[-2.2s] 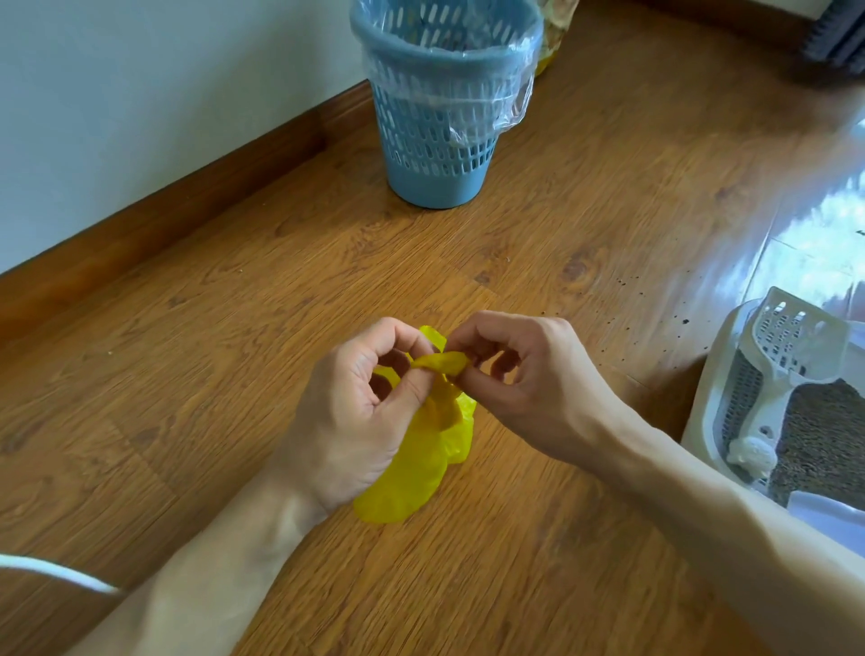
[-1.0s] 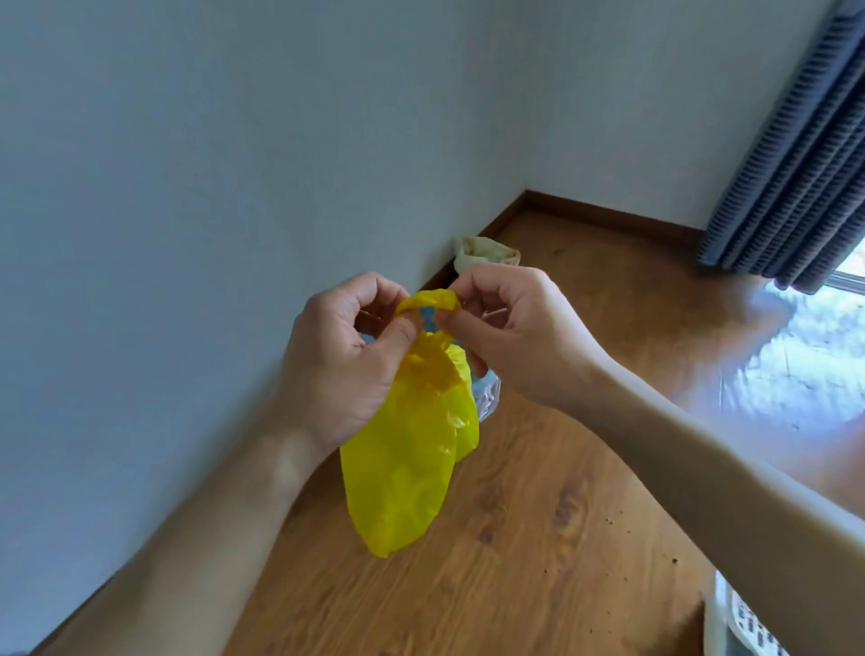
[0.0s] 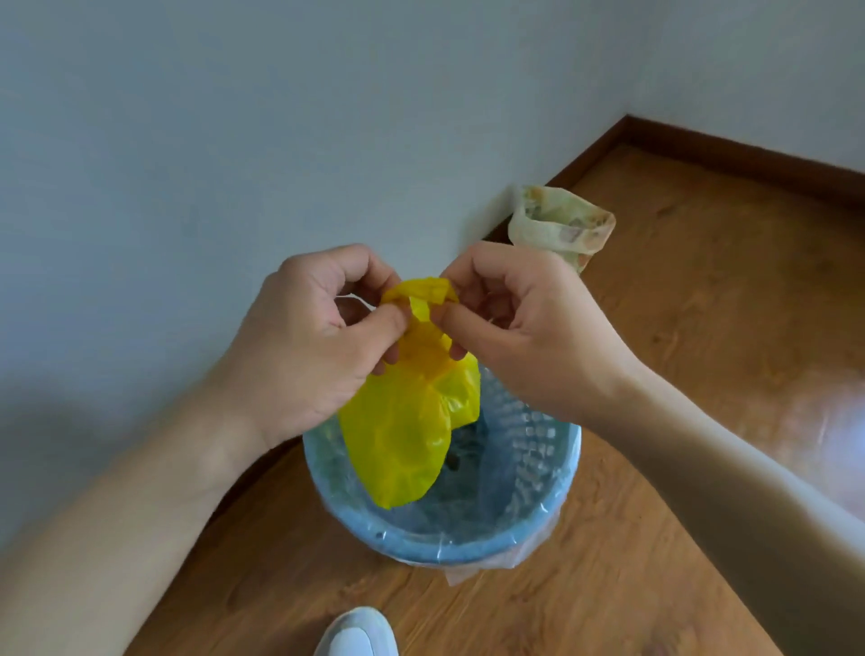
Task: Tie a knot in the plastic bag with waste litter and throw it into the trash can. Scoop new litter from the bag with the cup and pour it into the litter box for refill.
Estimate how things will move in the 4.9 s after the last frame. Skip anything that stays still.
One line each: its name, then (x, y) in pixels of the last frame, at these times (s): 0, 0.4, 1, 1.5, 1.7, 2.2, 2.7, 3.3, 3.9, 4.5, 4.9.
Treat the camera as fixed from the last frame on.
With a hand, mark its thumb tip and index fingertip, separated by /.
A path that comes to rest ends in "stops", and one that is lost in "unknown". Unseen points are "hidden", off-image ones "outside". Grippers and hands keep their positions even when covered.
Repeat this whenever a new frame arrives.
yellow plastic waste bag: (408, 399) (424, 463) (423, 474) (429, 455) stops
left hand: (412, 307)/(409, 309) (415, 403)/(403, 410) (389, 402)/(394, 390) (395, 438)/(389, 420) (397, 432)/(384, 384) (477, 431)/(436, 349) unknown
right hand: (437, 304)/(440, 310) (427, 395)/(426, 398) (415, 450)/(411, 427) (442, 422)/(443, 405) (488, 417)/(481, 373) (588, 452)/(575, 353) unknown

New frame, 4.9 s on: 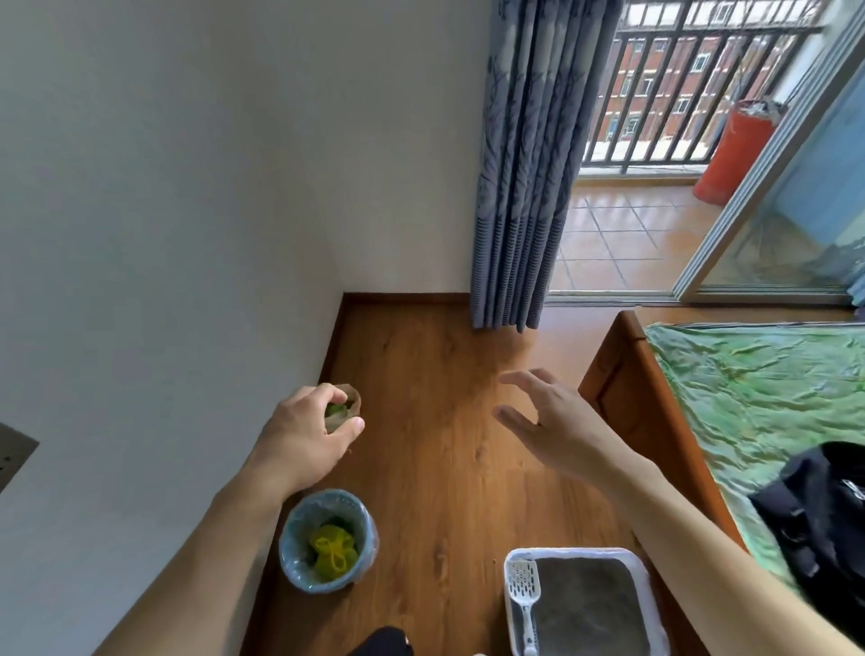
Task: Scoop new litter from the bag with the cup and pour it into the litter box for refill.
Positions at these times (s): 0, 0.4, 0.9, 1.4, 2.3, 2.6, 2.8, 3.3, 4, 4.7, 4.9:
open cream and yellow bag of cat litter: (342, 407) (342, 407) (342, 407) (342, 407) (342, 407) (342, 407) (338, 410) (338, 388) (300, 271) (220, 409) (221, 478)
green plastic cup: (337, 410) (337, 410) (337, 410) (337, 410) (337, 410) (337, 410) (337, 410) (336, 387) (303, 266) (234, 402) (238, 472)
left hand: (361, 413)/(348, 393) (350, 330)/(339, 320) (307, 284)/(296, 283) (304, 279)/(295, 283) (318, 386)/(313, 386) (320, 404)/(310, 404) (322, 409)/(319, 411) (317, 387)/(317, 387) (269, 269)/(272, 271) (194, 441)/(207, 439) (208, 529)/(216, 522)
right hand: (492, 401)/(494, 370) (444, 314)/(446, 296) (378, 253)/(382, 246) (357, 243)/(356, 242) (349, 361)/(351, 359) (346, 381)/(350, 376) (344, 392)/(350, 389) (352, 366)/(350, 365) (314, 236)/(319, 230) (187, 350)/(201, 338) (158, 431)/(177, 407)

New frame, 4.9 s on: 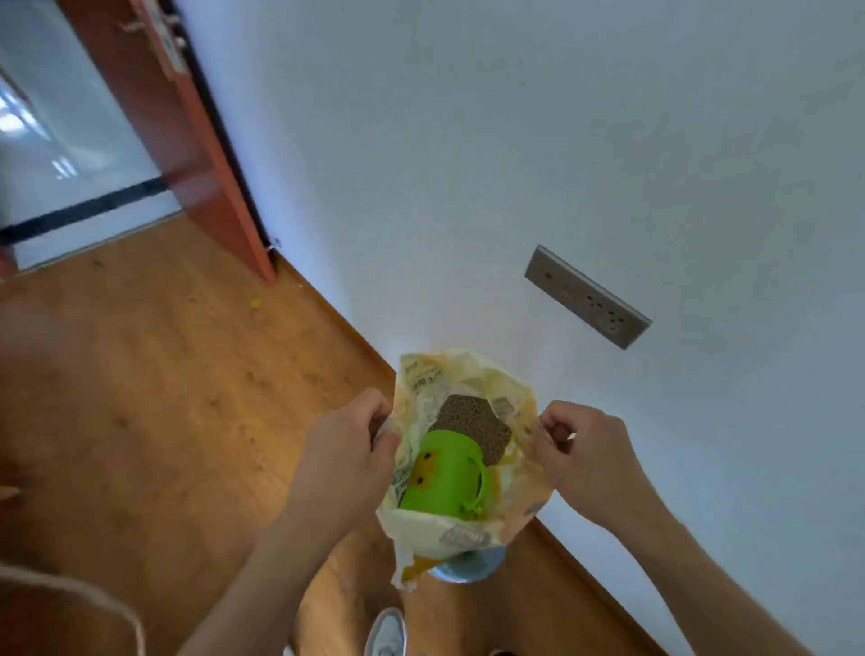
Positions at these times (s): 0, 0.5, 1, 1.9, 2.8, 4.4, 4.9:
open cream and yellow bag of cat litter: (462, 460) (363, 482) outside outside outside outside outside
green plastic cup: (445, 476) (381, 504) outside outside outside outside outside
left hand: (394, 426)/(385, 434) (284, 532)/(285, 553) outside outside outside outside outside
right hand: (525, 426)/(549, 453) (419, 408)/(439, 415) outside outside outside outside outside

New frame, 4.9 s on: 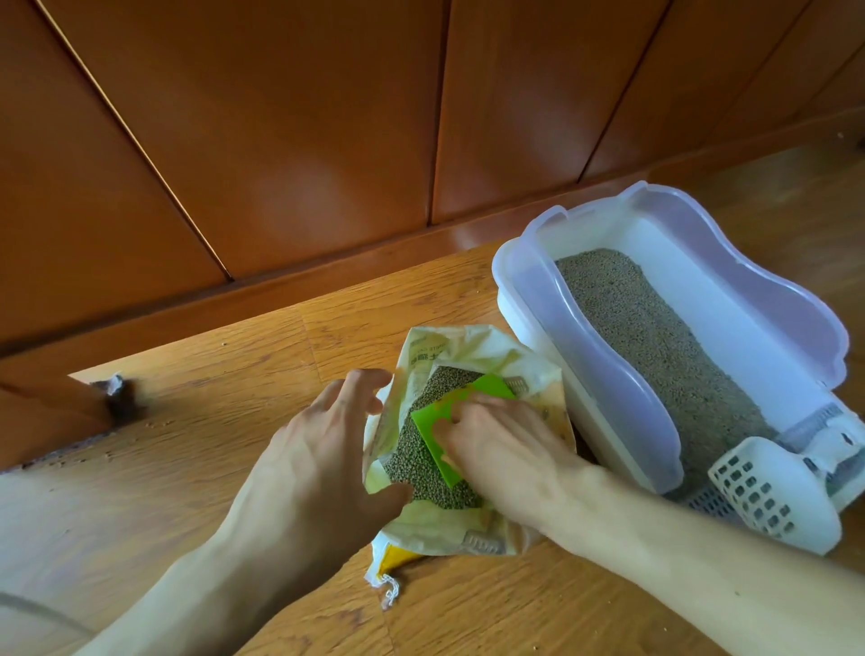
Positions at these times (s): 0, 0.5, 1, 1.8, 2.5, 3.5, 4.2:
green plastic cup: (457, 422) (430, 438) (447, 457) (551, 402) (723, 323) (693, 316) (708, 340)
left hand: (415, 500)/(399, 382) (415, 500)/(399, 385) (409, 494)/(391, 379) (422, 477)/(415, 381) (493, 451)/(463, 381) (508, 427)/(482, 375) (505, 433)/(477, 377)
right hand: (478, 471)/(473, 461) (443, 495)/(446, 482) (486, 430)/(504, 448) (623, 411)/(609, 439) (780, 323)/(780, 354) (700, 310)/(718, 305) (714, 319)/(738, 320)

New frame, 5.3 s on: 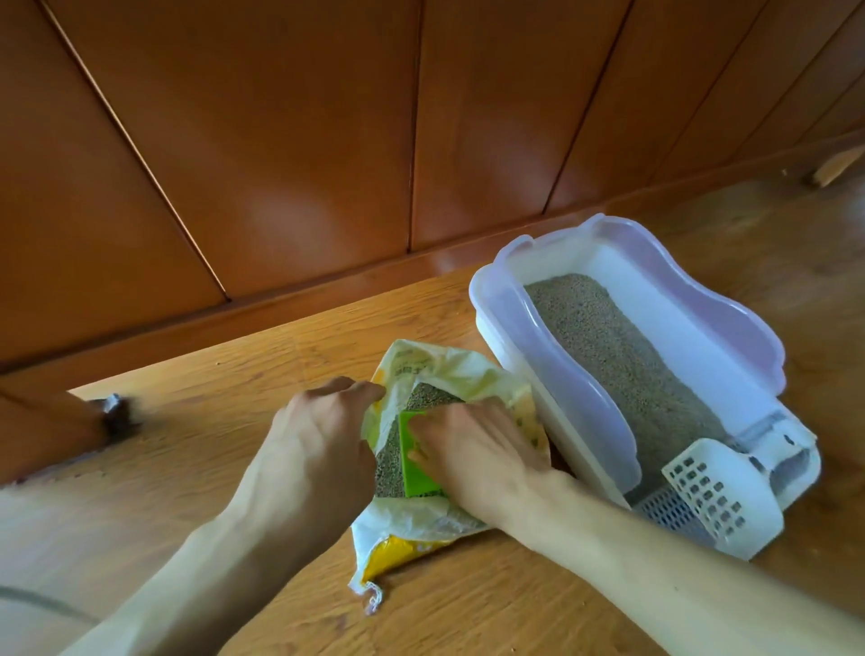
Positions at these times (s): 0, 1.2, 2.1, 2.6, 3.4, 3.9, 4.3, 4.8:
green plastic cup: (423, 453) (429, 454) (499, 396) (618, 306) (656, 347) (651, 336) (653, 340) (668, 365)
left hand: (354, 438)/(389, 380) (364, 442)/(392, 389) (375, 432)/(396, 379) (417, 450)/(416, 389) (443, 441)/(428, 394) stops
right hand: (421, 447)/(426, 446) (461, 428)/(473, 443) (555, 393)/(549, 416) (679, 314)/(666, 339) (656, 325)/(673, 329) (655, 332)/(673, 333) (659, 329)/(680, 333) (667, 347)/(689, 351)

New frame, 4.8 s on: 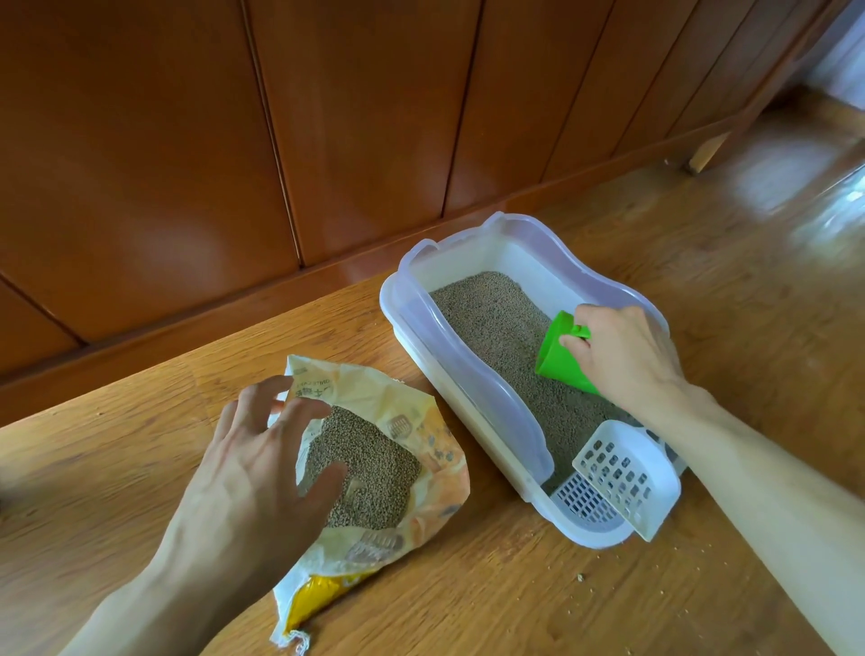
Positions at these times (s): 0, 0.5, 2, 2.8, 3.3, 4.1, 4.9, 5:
open cream and yellow bag of cat litter: (368, 483) (368, 483) (368, 483) (336, 432) (241, 454) hidden hidden hidden
green plastic cup: (565, 353) (561, 346) (320, 483) (306, 468) (134, 482) hidden hidden hidden
left hand: (341, 464)/(324, 416) (338, 474)/(325, 419) (301, 467)/(287, 392) (191, 417)/(168, 442) outside unknown
right hand: (565, 336)/(585, 337) (561, 333)/(575, 327) (397, 435)/(388, 387) (408, 387)/(470, 405) (234, 360)/(296, 345) unknown

